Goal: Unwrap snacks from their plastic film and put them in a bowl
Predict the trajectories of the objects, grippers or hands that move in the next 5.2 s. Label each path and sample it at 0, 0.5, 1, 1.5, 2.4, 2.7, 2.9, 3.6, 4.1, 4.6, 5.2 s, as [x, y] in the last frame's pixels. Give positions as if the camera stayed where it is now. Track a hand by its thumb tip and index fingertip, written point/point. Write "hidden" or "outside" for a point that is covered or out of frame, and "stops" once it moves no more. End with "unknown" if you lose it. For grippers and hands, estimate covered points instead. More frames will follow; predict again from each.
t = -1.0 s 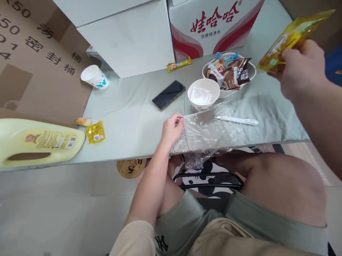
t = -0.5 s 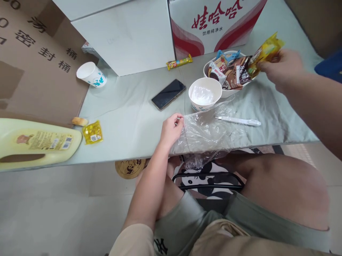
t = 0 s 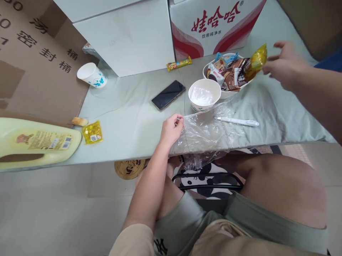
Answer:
clear plastic film: [206, 135] [206, 134] [199, 135] [202, 152] [199, 145] [197, 137] [197, 137] [198, 139] [197, 139] [201, 134] [197, 141]
left hand: [183, 119]/[184, 121] [182, 119]/[184, 121] [189, 131]/[189, 117] [177, 132]/[182, 123] [167, 119]/[165, 119] [178, 141]/[179, 130] [176, 137]/[176, 129] [167, 116]/[163, 120] [167, 113]/[164, 120] [176, 127]/[169, 113] [172, 126]/[167, 115]

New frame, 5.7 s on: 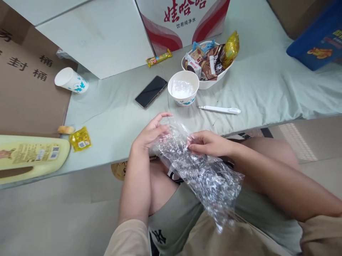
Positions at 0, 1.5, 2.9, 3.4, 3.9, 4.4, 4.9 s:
clear plastic film: [198, 171] [183, 132] [185, 132] [184, 122] [191, 120] [193, 120] [150, 104]
left hand: [172, 126]/[171, 117] [176, 129]/[171, 116] [167, 121]/[168, 126] [175, 125]/[166, 110] [190, 128]/[182, 113] [193, 117]/[189, 111] [153, 112]/[147, 115]
right hand: [187, 150]/[189, 150] [196, 129]/[201, 105] [207, 120]/[202, 127] [195, 129]/[198, 116] [194, 127]/[200, 130] [193, 124]/[199, 109] [201, 120]/[199, 118]

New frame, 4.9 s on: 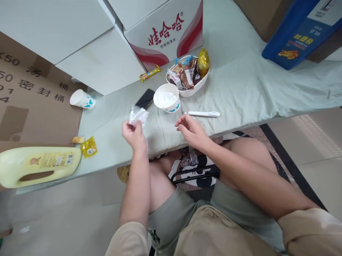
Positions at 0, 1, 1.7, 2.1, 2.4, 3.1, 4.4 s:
large yellow snack pouch: [203, 62] [203, 62] [203, 62] [203, 62] [203, 62] [253, 37] [170, 5]
clear plastic film: [138, 116] hidden [163, 97] stops
white bowl of assorted snacks: [188, 75] [188, 75] [188, 75] [188, 75] [185, 76] [227, 52] [169, 18]
right hand: [178, 127]/[178, 125] [175, 127]/[172, 126] [180, 129]/[179, 127] [202, 94]/[201, 91] [197, 92]/[196, 86] [230, 73]/[235, 67] unknown

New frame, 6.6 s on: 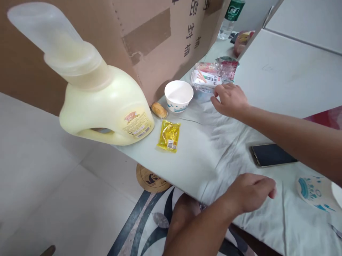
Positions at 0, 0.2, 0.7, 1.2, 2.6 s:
clear plastic bowl: [213, 82] [227, 92] [270, 63] hidden outside
pink and white wrapped snack pack: [206, 79] [220, 103] [215, 103] stops
blue and white wrapped snack pack: hidden hidden [231, 87] [244, 114] [244, 114]
pale pink wrapped snack pack: [207, 68] [218, 83] [223, 90] [228, 95] [228, 95]
teal and red snack packet: [228, 68] [244, 79] [257, 119] stops
left hand: [271, 186]/[271, 199] [284, 190]/[282, 202] [322, 206]/[314, 217] [304, 196]/[290, 203] outside
right hand: [210, 96]/[211, 98] [221, 115]/[221, 114] [283, 85]/[260, 91] unknown

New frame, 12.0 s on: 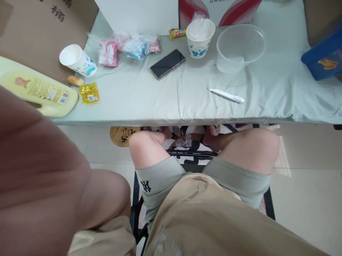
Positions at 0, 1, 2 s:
teal and red snack packet: [152, 45] [152, 45] [178, 57]

